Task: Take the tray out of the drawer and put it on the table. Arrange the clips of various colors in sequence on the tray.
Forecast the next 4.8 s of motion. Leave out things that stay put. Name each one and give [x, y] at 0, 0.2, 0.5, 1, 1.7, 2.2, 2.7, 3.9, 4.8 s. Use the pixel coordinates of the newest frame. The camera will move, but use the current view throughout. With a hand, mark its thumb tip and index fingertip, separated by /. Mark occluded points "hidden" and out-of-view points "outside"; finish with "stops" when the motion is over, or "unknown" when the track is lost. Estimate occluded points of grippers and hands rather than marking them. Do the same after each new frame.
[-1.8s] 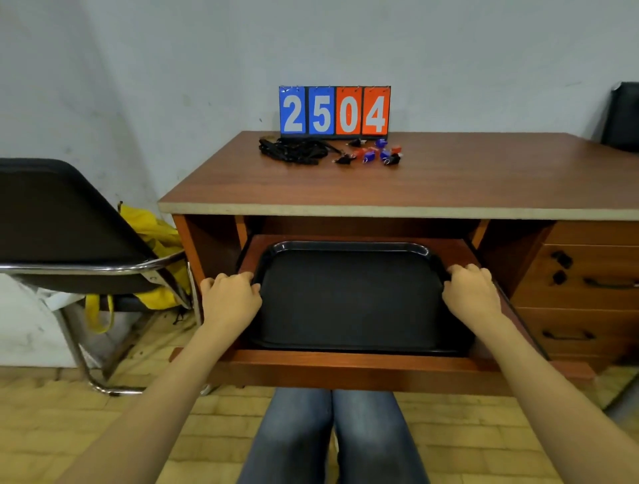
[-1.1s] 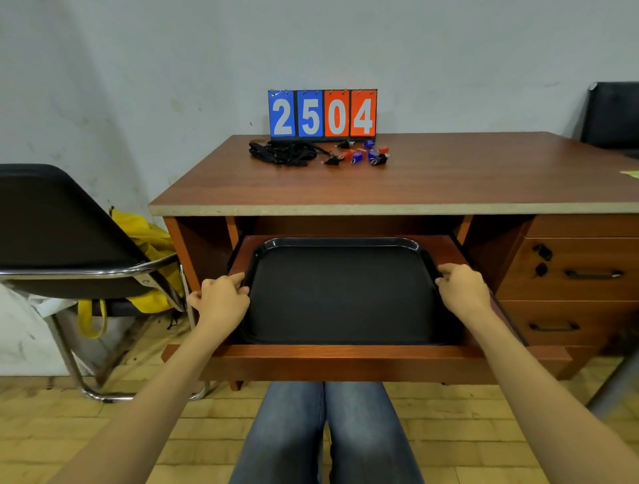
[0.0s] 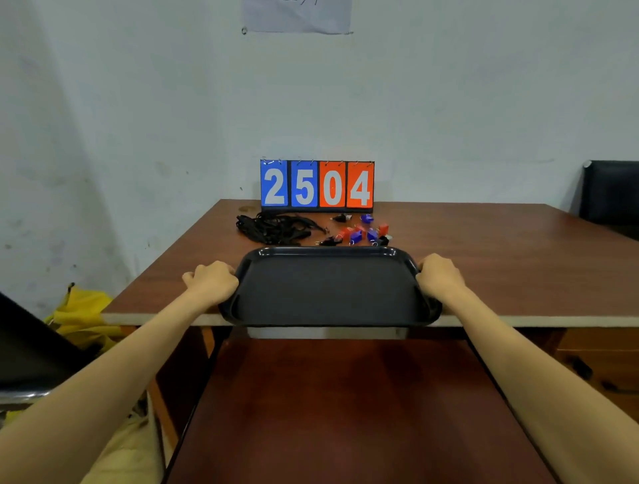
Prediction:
black plastic tray: [329, 286] [325, 278] [325, 273] [325, 275] [324, 280] [329, 285] stops
left hand: [226, 282]/[239, 285] [233, 270]/[243, 272] [242, 261]/[245, 257] [241, 263]/[243, 258] [238, 270]/[238, 266] [315, 234]/[313, 223] [330, 235]/[330, 228] [339, 228]/[328, 226] [333, 229]/[325, 231]
right hand: [428, 277]/[424, 285] [414, 267]/[408, 275] [408, 262]/[404, 268] [405, 264]/[403, 266] [408, 268]/[409, 272] [375, 231]/[378, 230] [346, 234]/[350, 229] stops

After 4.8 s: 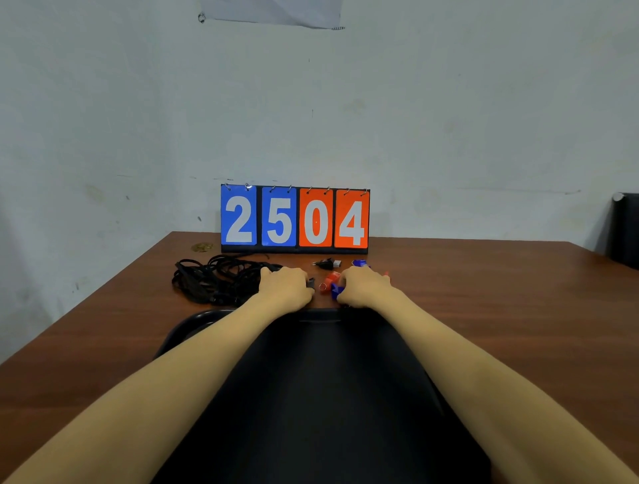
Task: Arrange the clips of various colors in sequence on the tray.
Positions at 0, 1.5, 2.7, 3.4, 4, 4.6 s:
black whistle: [310, 284] [193, 326] [194, 338] [188, 336] stops
blue whistle: [337, 291] [278, 313] [267, 321] [232, 315] [224, 324] [225, 323]
left hand: [316, 285]/[304, 287] [193, 335]/[192, 311] [201, 347]/[213, 319] [200, 345]/[204, 311] stops
right hand: [336, 294]/[340, 287] [271, 330]/[279, 299] [258, 340]/[264, 309] [221, 327]/[235, 318] [208, 340]/[228, 333] [207, 338]/[232, 327]

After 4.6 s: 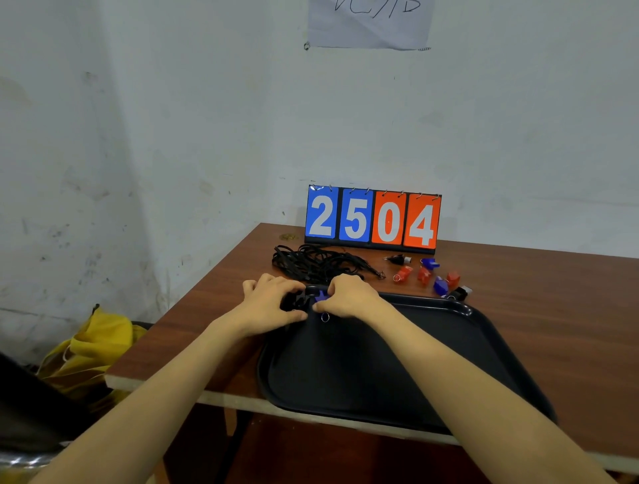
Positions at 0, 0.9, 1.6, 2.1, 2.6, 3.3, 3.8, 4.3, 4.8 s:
red whistle: [402, 273] [402, 273] [405, 275] [400, 274] [417, 281] [414, 279] [409, 267] [371, 264] [349, 304]
black whistle: [459, 294] [459, 294] [469, 293] [481, 291] [484, 290] [484, 292] [489, 284] [457, 248] [389, 284]
left hand: [309, 308]/[308, 283] [424, 272]/[418, 258] [418, 278]/[412, 271] [407, 277]/[400, 271] [432, 283]/[417, 276] [428, 288]/[412, 274] [425, 280]/[406, 259] [384, 280]/[370, 257] [359, 319]/[347, 294]
right hand: [312, 305]/[328, 300] [479, 280]/[482, 277] [474, 290]/[462, 283] [473, 297]/[473, 284] [480, 296]/[480, 283] [479, 294]/[487, 288] [489, 287]/[493, 279] [446, 257]/[457, 239] [386, 296]/[391, 277]

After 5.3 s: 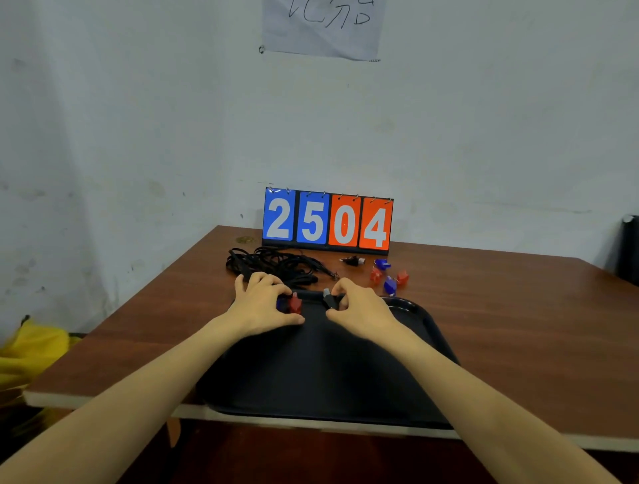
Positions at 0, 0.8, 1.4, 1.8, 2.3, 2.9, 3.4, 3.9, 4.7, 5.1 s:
red whistle: [295, 303] [292, 306] [291, 306] [291, 307] [291, 307] [286, 314] stops
black whistle: [330, 299] [323, 300] [312, 303] [308, 305] [311, 306] [310, 311] stops
red whistle: [375, 274] [375, 274] [375, 274] [375, 274] [375, 274] [376, 275] [377, 276] [373, 277] [363, 283] [358, 287]
left hand: [305, 316]/[293, 290] [300, 315]/[299, 289] [299, 312]/[297, 292] [298, 313]/[297, 292] [298, 313]/[296, 291] [347, 282]/[345, 267] [381, 276]/[383, 263] [379, 283]/[382, 272] [381, 287]/[363, 274] [375, 262]/[360, 264]
right hand: [325, 312]/[329, 293] [311, 310]/[323, 297] [302, 305]/[315, 295] [297, 308]/[313, 302] [300, 310]/[317, 300] [368, 279]/[372, 275] [411, 278]/[414, 272] [381, 287]/[388, 286] [391, 290]/[397, 292] [396, 288]/[403, 291]

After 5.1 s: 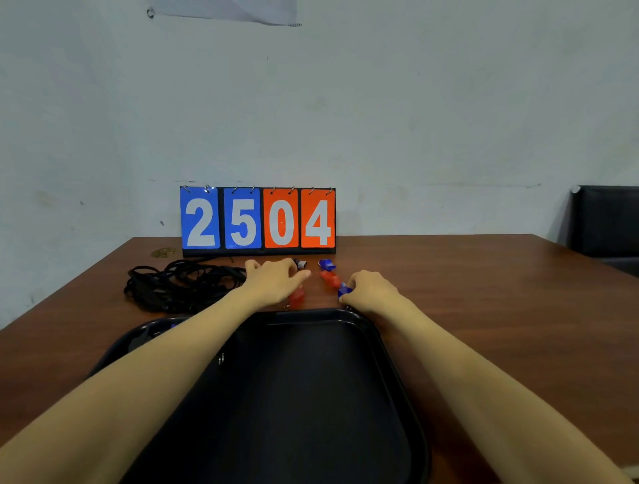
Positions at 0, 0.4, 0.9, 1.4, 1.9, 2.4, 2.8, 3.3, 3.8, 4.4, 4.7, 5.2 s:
red whistle: [297, 296] [302, 293] [306, 288] [307, 290] [302, 291] [278, 262] [249, 324] [249, 334] [252, 339] [249, 337] stops
blue whistle: [343, 291] [342, 292] [339, 292] [339, 292] [340, 292] [332, 254] [302, 295] [293, 322] [294, 325] [294, 325] [295, 323] [282, 327]
left hand: [310, 266]/[296, 269] [312, 304]/[302, 284] [310, 299]/[303, 287] [315, 302]/[319, 276] [313, 304]/[303, 283] [292, 276]/[275, 251] [260, 351]/[249, 314] [260, 347]/[247, 322] [265, 360]/[258, 310] [253, 346]/[257, 317] [252, 348]/[251, 310] [254, 346]/[255, 318]
right hand: [339, 295]/[348, 296] [338, 297]/[345, 293] [335, 298]/[343, 293] [334, 299]/[342, 293] [335, 297]/[344, 293] [324, 261]/[336, 246] [291, 305]/[300, 287] [283, 340]/[290, 313] [286, 341]/[294, 317] [283, 342]/[293, 320] [282, 339]/[295, 321] [264, 343]/[284, 331]

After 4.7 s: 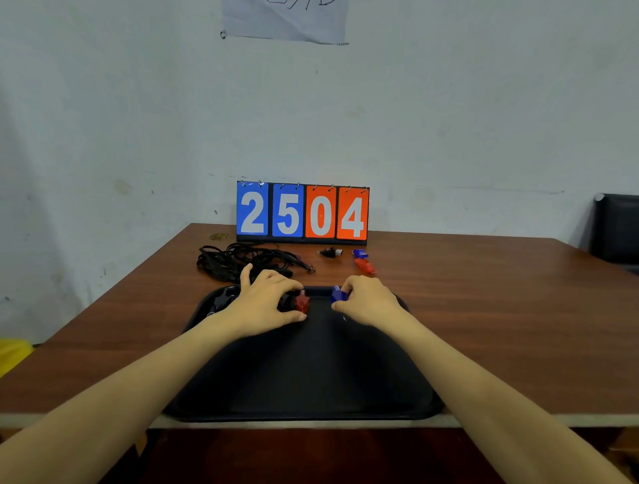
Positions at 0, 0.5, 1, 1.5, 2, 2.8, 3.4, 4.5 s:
blue whistle: [338, 295] [327, 299] [323, 299] stops
black whistle: [330, 252] [330, 252] [330, 252] [330, 252] [332, 254] [341, 269] [336, 271] [335, 246]
red whistle: [364, 266] [364, 266] [364, 266] [364, 266] [364, 266] [369, 270] [370, 273] [388, 259]
left hand: [307, 310]/[305, 283] [309, 309]/[307, 289] [309, 309]/[308, 289] [312, 279]/[311, 260] [327, 255]/[334, 245] [350, 267]/[343, 263] [348, 275]/[338, 262] [344, 250]/[336, 236]
right hand: [330, 306]/[339, 294] [315, 308]/[329, 302] [309, 307]/[327, 301] [340, 274]/[352, 277] [371, 261]/[372, 256] [362, 268]/[367, 269] [365, 279]/[371, 271] [383, 263]/[391, 256]

